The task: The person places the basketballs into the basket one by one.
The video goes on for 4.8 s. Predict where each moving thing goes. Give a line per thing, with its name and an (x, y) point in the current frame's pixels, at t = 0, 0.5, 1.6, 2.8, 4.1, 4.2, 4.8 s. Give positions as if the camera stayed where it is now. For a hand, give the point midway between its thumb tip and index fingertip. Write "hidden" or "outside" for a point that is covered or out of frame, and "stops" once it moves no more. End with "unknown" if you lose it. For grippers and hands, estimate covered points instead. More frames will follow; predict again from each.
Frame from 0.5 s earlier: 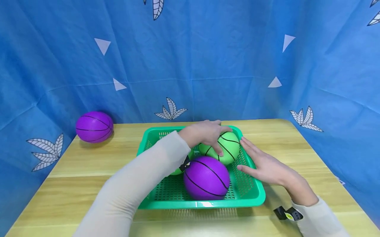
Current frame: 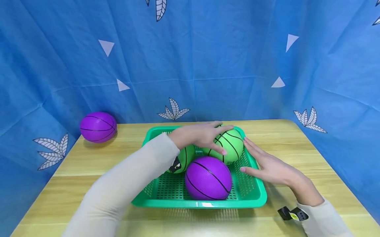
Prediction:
purple basketball: (99, 127) (99, 127) (99, 127) (101, 127) (99, 126) (99, 126) (103, 118)
left hand: (231, 139) (218, 130) (151, 115) (106, 118) (101, 125) (102, 125) (103, 117)

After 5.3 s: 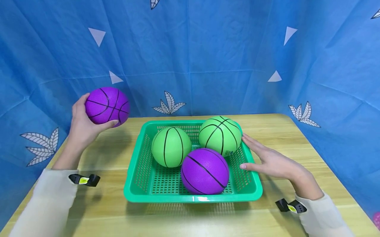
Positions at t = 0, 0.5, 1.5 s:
purple basketball: (107, 107) (120, 115) (134, 143)
left hand: (105, 107) (115, 116) (127, 143)

